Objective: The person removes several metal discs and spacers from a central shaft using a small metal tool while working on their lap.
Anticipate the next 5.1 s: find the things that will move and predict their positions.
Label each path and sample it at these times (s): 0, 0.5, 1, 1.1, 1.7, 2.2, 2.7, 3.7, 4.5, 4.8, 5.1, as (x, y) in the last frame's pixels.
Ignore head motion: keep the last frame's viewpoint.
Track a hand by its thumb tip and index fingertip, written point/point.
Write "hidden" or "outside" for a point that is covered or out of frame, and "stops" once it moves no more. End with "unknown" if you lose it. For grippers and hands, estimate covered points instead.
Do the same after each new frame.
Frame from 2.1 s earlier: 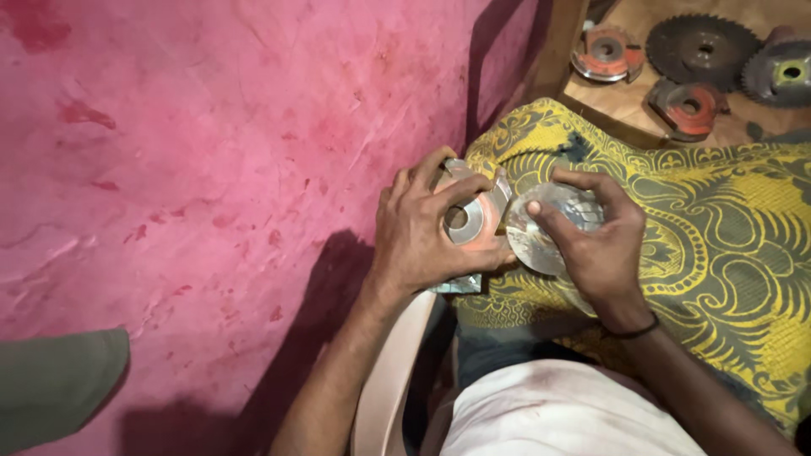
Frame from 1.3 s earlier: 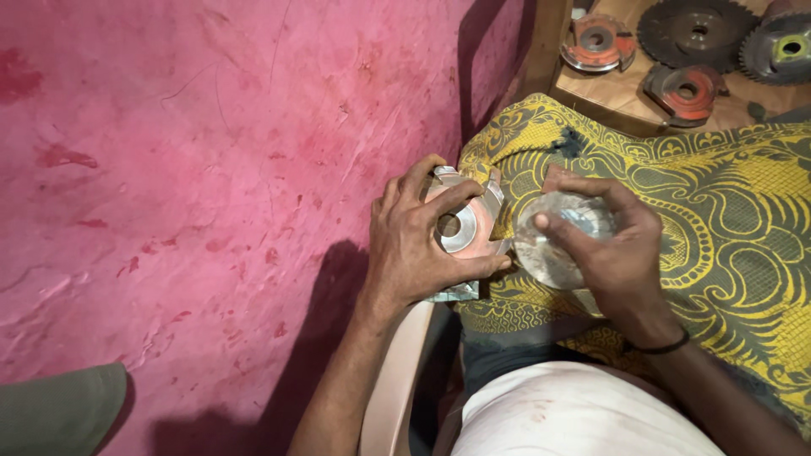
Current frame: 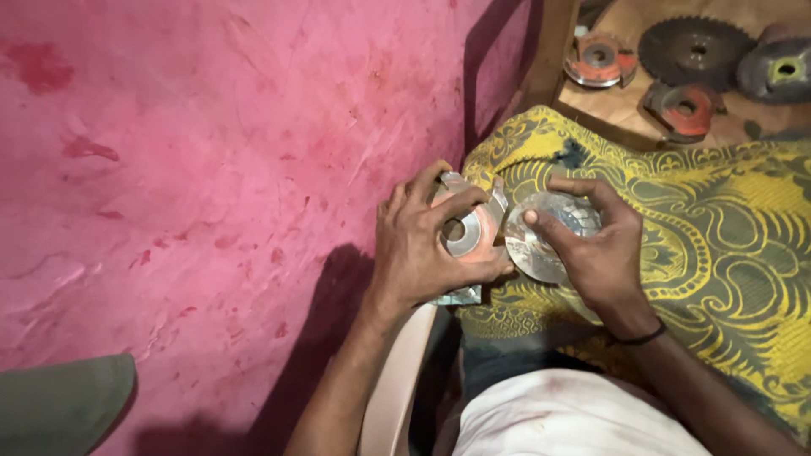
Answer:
orange and silver cutter head: (457, 231) (457, 236) (455, 239) (452, 235) (453, 235) (459, 234) (472, 240) (434, 228) (462, 263) (470, 257) (465, 235)
flat worn metal disc: (554, 236) (540, 202) (539, 202) (530, 190) (530, 181) (558, 216) (555, 232) (548, 235) (551, 233) (552, 231) (560, 218)
left hand: (506, 272)/(480, 199) (505, 283)/(459, 176) (500, 280)/(457, 174) (500, 277)/(456, 173) (500, 282)/(459, 177) (505, 278)/(474, 184) (513, 293)/(486, 191) (469, 277)/(431, 178) (500, 323)/(463, 223) (511, 318)/(467, 215) (515, 280)/(479, 187)
right hand: (534, 224)/(552, 197) (516, 179)/(534, 156) (512, 172)/(533, 149) (512, 173)/(530, 151) (512, 162)/(533, 139) (551, 200)/(556, 184) (543, 231)/(550, 201) (530, 276)/(549, 203) (536, 274)/(553, 203) (535, 274)/(554, 201) (547, 243)/(563, 206)

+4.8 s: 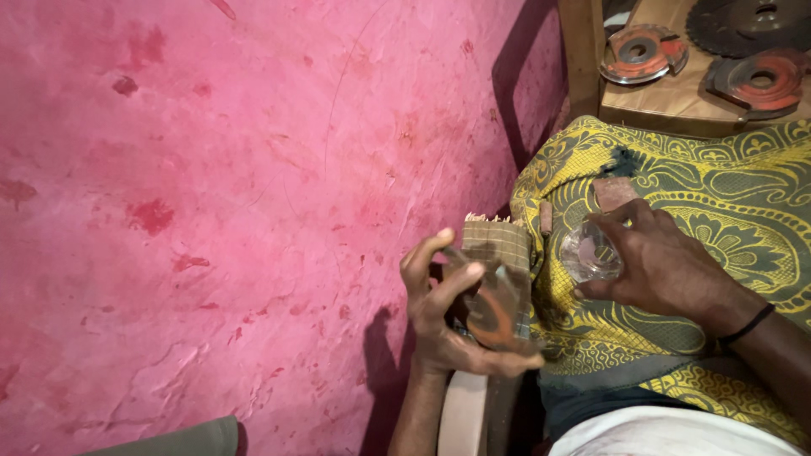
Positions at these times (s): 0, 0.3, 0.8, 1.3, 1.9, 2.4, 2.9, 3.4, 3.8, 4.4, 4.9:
orange and silver cutter head: (487, 305) (483, 281) (484, 277) (483, 267) (490, 263) (490, 263) (489, 265) (484, 262) stops
flat worn metal disc: (594, 250) (600, 235) (590, 224) (550, 228) (542, 217) (543, 224) (543, 228) (531, 218) (538, 226) (539, 224) (530, 220)
left hand: (543, 360)/(473, 266) (544, 319)/(487, 234) (540, 315)/(493, 235) (532, 305)/(489, 232) (519, 293)/(493, 236) (519, 295)/(497, 238) (518, 289)/(494, 237) (525, 293)/(493, 235) (520, 302)/(498, 238) (520, 297)/(495, 239) (520, 289)/(497, 237)
right hand: (583, 298)/(591, 216) (588, 265)/(603, 220) (590, 223)/(574, 224) (544, 239)/(536, 235) (542, 234)/(554, 235) (541, 235)/(548, 236) (538, 234)/(540, 230) (537, 235)/(539, 228) (536, 235)/(524, 207) (540, 235)/(527, 202) (538, 240)/(537, 223)

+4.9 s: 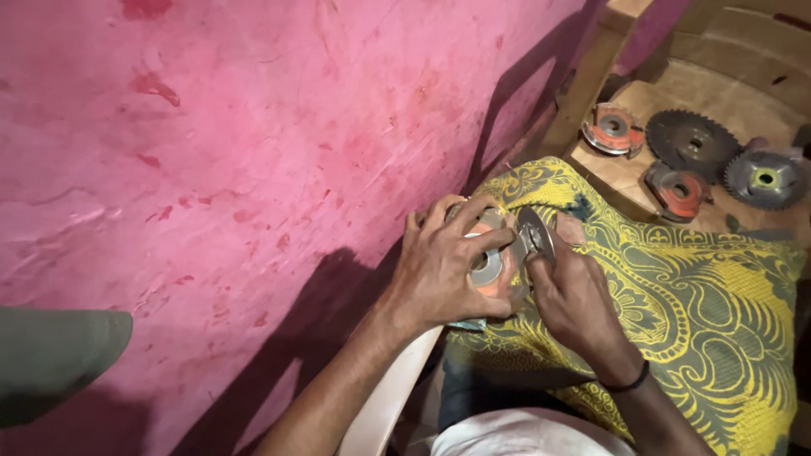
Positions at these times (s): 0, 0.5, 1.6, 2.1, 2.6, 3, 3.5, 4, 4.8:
flat worn metal disc: (536, 241) (543, 253) (536, 246) (540, 249) (539, 249) (544, 259) (533, 240) (542, 256) (534, 240)
left hand: (511, 295)/(512, 241) (506, 307)/(512, 241) (509, 314)/(509, 245) (510, 307)/(510, 239) (506, 311)/(508, 244) (508, 315)/(510, 243) (504, 308)/(508, 243) (506, 314)/(508, 240) (507, 307)/(509, 240)

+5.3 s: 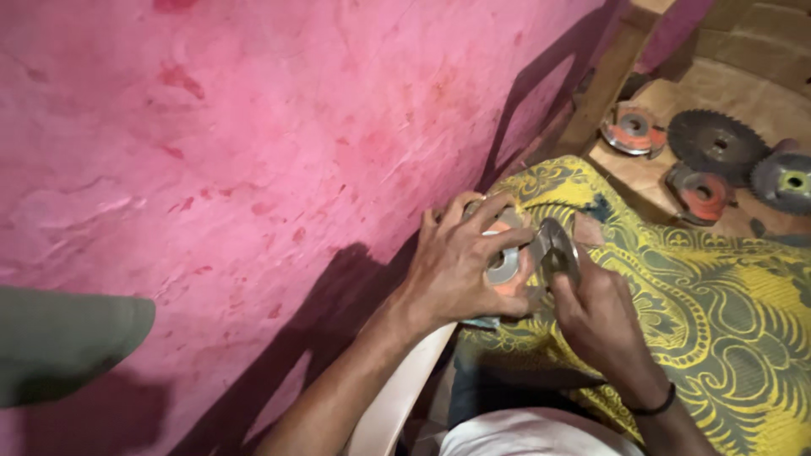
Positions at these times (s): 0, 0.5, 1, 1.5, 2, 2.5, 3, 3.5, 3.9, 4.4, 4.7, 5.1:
orange and silver cutter head: (499, 260) (497, 258) (500, 259) (496, 259) (495, 262) (493, 287) (481, 294) (516, 296) (506, 297) (500, 256) (498, 254) (488, 252)
flat worn metal disc: (559, 252) (551, 239) (560, 256) (549, 236) (564, 247) (554, 286) (551, 291) (563, 279) stops
left hand: (521, 298)/(527, 238) (518, 307)/(524, 241) (520, 311)/(525, 240) (518, 303)/(523, 238) (523, 316)/(524, 247) (521, 358)/(517, 254) (518, 367)/(501, 256) (536, 365)/(564, 265) (536, 364)/(564, 257) (515, 322)/(502, 194) (513, 324)/(502, 205) (494, 317)/(498, 213)
right hand: (557, 261)/(550, 228) (556, 262)/(556, 246) (559, 267)/(553, 249) (554, 258)/(547, 235) (569, 258)/(550, 239) (569, 282)/(562, 263) (561, 284)/(572, 262) (596, 280)/(545, 286) (547, 303)/(528, 304) (540, 288)/(530, 280) (517, 299)/(513, 284) (504, 300)/(504, 292)

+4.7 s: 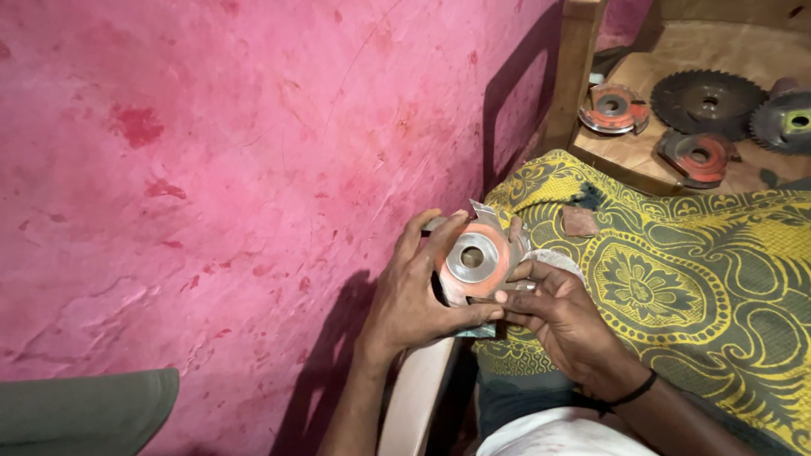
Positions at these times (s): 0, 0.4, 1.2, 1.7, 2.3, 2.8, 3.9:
flat worn metal disc: (550, 266) (550, 266) (550, 266) (534, 273) (565, 231) (570, 233) (591, 233)
left hand: (498, 321)/(459, 213) (484, 318)/(461, 220) (506, 316)/(456, 208) (511, 314)/(465, 212) (515, 318)/(481, 215) (524, 302)/(472, 210) (523, 309)/(486, 209)
right hand: (507, 293)/(502, 280) (497, 298)/(497, 289) (519, 260)/(509, 262) (527, 277)/(532, 244) (569, 243)/(562, 231) (593, 212)/(573, 210) (594, 234)/(579, 228)

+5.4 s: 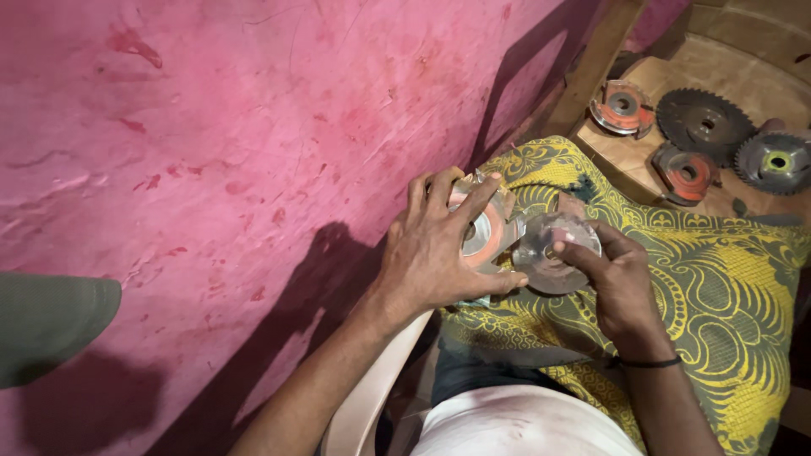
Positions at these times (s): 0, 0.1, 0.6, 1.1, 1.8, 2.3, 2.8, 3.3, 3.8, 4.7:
flat worn metal disc: (556, 252) (563, 250) (569, 247) (572, 249) (575, 247) (580, 249) (587, 237) (574, 234) (572, 222) (544, 217)
right hand: (561, 250)/(561, 230) (569, 244)/(567, 226) (576, 243)/(575, 219) (575, 242)/(580, 220) (582, 240)/(580, 223) (593, 232)/(577, 226) (594, 224)/(587, 203) (585, 225)/(572, 210) (578, 222)/(571, 203) (535, 229)/(532, 195)

